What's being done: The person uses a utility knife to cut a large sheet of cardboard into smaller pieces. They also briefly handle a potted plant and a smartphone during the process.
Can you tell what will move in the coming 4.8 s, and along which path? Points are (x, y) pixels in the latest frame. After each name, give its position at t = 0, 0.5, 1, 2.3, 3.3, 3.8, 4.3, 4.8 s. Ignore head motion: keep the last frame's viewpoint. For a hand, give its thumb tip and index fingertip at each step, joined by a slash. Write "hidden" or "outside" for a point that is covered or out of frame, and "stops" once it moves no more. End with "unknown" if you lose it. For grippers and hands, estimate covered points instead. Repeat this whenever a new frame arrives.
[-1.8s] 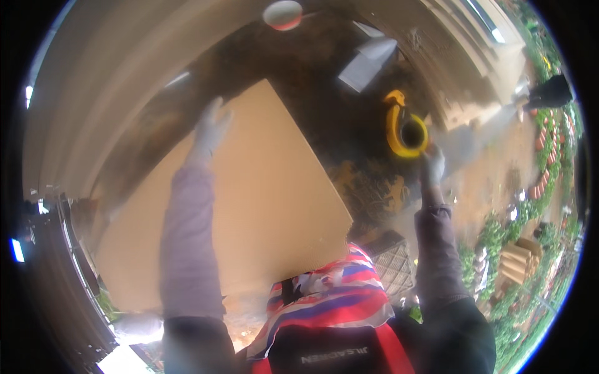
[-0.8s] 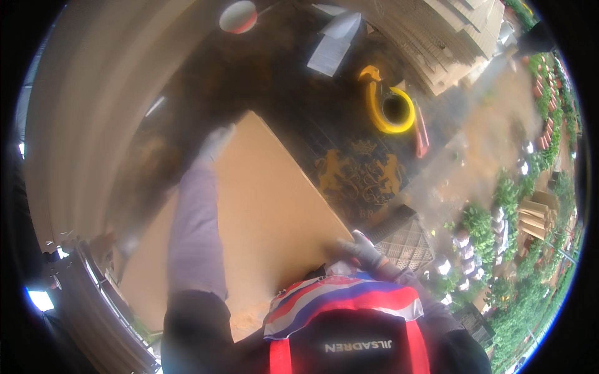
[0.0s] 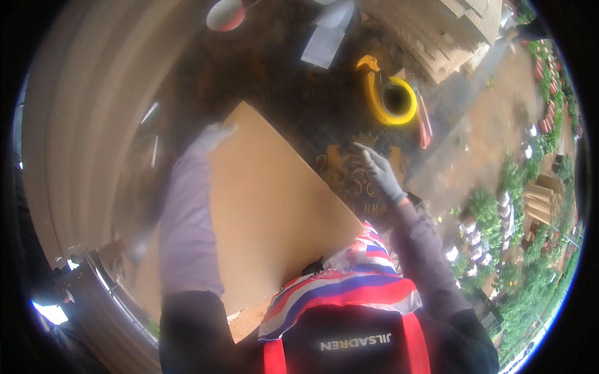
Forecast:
large flat cardboard sheet: (243, 215) (248, 214) (252, 224) (228, 230) (241, 214) (244, 221) (261, 200) (261, 200)
long white paper strip: (328, 35) (328, 35) (328, 35) (328, 35) (328, 35) (328, 35) (328, 35) (343, 26)
left hand: (237, 128)/(233, 128) (239, 135)/(233, 126) (246, 140)/(224, 121) (221, 301)/(227, 293) (246, 286)/(249, 274) (262, 283)/(256, 273) (248, 209)/(227, 209) (272, 173)/(246, 164)
right hand: (347, 168)/(344, 168) (305, 192)/(311, 154) (327, 168)/(330, 145) (363, 209)/(362, 197) (413, 161)/(407, 155) (384, 131)/(400, 102) (339, 44)/(348, 22) (343, 31)/(334, 28)

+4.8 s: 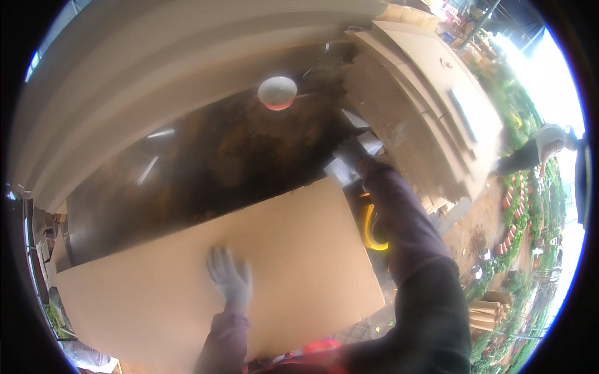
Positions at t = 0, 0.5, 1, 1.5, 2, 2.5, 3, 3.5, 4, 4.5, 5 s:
large flat cardboard sheet: (225, 285) (225, 285) (225, 285) (225, 285) (225, 285) (225, 285) (225, 285) (119, 281) (118, 289) (111, 277) (113, 275)
long white paper strip: (354, 157) (363, 88) (434, 73) (371, 65) stops
left hand: (244, 264)/(226, 249) (243, 266)/(226, 251) (242, 267)/(225, 251) (242, 265)/(224, 250) (249, 262)/(232, 249) (197, 361)/(183, 364) (125, 367)/(127, 361) (123, 347)/(119, 342) (112, 340)/(119, 337) (72, 320)/(73, 317) (72, 317)/(74, 310)
right hand: (350, 159)/(344, 153) (366, 82)/(365, 77) (439, 57)/(437, 57) (421, 44)/(417, 38) (310, 254)/(321, 227) (311, 233)/(320, 209) (151, 305)/(143, 290) (82, 253)/(79, 239) (81, 263)/(79, 247) (144, 328)/(151, 320) (150, 337)/(158, 335)

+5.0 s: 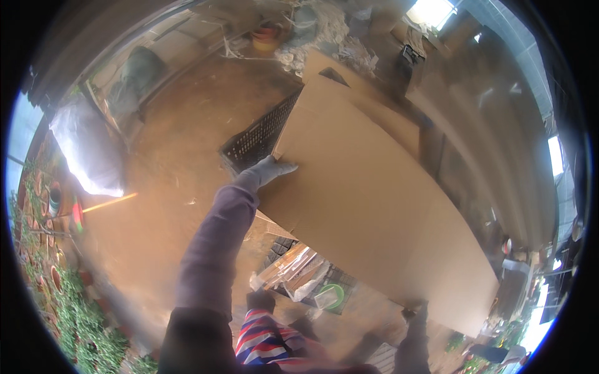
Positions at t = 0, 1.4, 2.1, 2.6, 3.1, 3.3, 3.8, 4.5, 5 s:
large flat cardboard sheet: (374, 206) (445, 267) (467, 294) stops
left hand: (296, 170)/(285, 159) (396, 285)/(416, 257) (465, 293)/(474, 286) (458, 300)/(469, 287) (462, 296)/(473, 285) (463, 296)/(473, 287) (470, 297)/(481, 291) outside outside
right hand: (431, 300)/(419, 300) (408, 355)/(409, 350) (437, 338)/(432, 337) outside outside outside outside outside outside

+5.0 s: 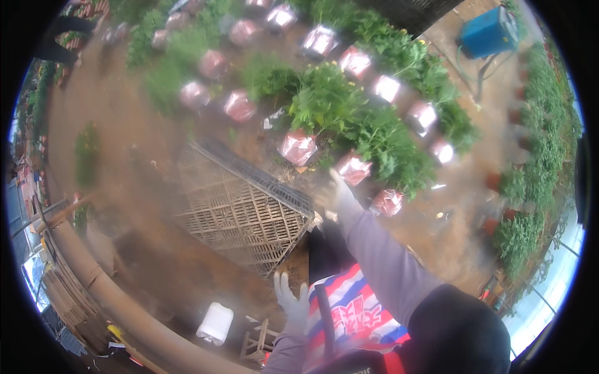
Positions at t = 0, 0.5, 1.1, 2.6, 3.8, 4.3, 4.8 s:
leafy plant in plastic-wrapped pot: (314, 117) (315, 117) (305, 117) outside outside stops
left hand: (303, 287)/(284, 275) (298, 133)/(287, 126) (295, 152)/(287, 140) outside (149, 367)/(146, 359) (150, 358)/(155, 349) (151, 359)/(157, 349)
right hand: (330, 171)/(324, 181) (301, 149)/(303, 145) (297, 172)/(308, 151) outside (123, 354)/(128, 347) (115, 352)/(122, 347) (117, 355)/(123, 353)

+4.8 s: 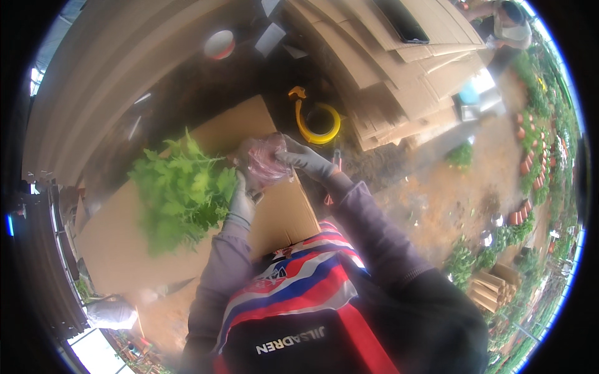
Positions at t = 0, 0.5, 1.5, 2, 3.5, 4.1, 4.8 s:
leafy plant in plastic-wrapped pot: (211, 182) (210, 179) (213, 177) (213, 179) (219, 170) (264, 166) (267, 171)
left hand: (237, 175)/(245, 171) (239, 173)/(246, 170) (251, 173)/(253, 169) (259, 172)/(257, 169) (226, 249)/(231, 245) (165, 176)/(164, 179) (160, 164)/(162, 167)
right hand: (284, 154)/(275, 142) (280, 146)/(273, 138) (272, 140)/(266, 134) (273, 145)/(257, 138) (287, 130)/(278, 131) (311, 127)/(311, 122) (313, 131)/(317, 120)

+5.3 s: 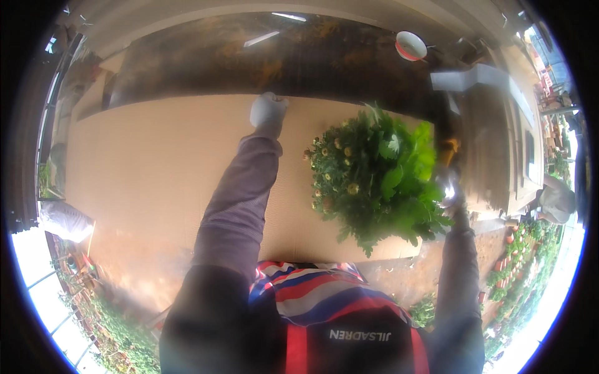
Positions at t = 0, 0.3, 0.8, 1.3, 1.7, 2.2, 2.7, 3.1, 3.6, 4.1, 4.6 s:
leafy plant in plastic-wrapped pot: (382, 178) (381, 181) (379, 177) (377, 168) (376, 158) (380, 166) (398, 148) (294, 149) (193, 254) (163, 199) (161, 190)
left hand: (286, 100)/(279, 102) (286, 101)/(278, 102) (283, 102)/(273, 107) (272, 232)/(270, 234) (285, 286)/(282, 282) (399, 218)/(399, 207) (415, 179)/(412, 171) (352, 193)/(349, 176) (254, 250)/(232, 235) (203, 207)/(206, 189) (212, 196)/(216, 178)
right hand: (447, 185)/(449, 174) (441, 193)/(448, 174) (438, 194)/(447, 173) (442, 187)/(445, 173) (444, 174)/(443, 163) (457, 181)/(443, 168) (461, 205)/(460, 185) (427, 204)/(405, 188) (294, 244)/(282, 201) (262, 238)/(268, 190) (385, 222)/(407, 209)

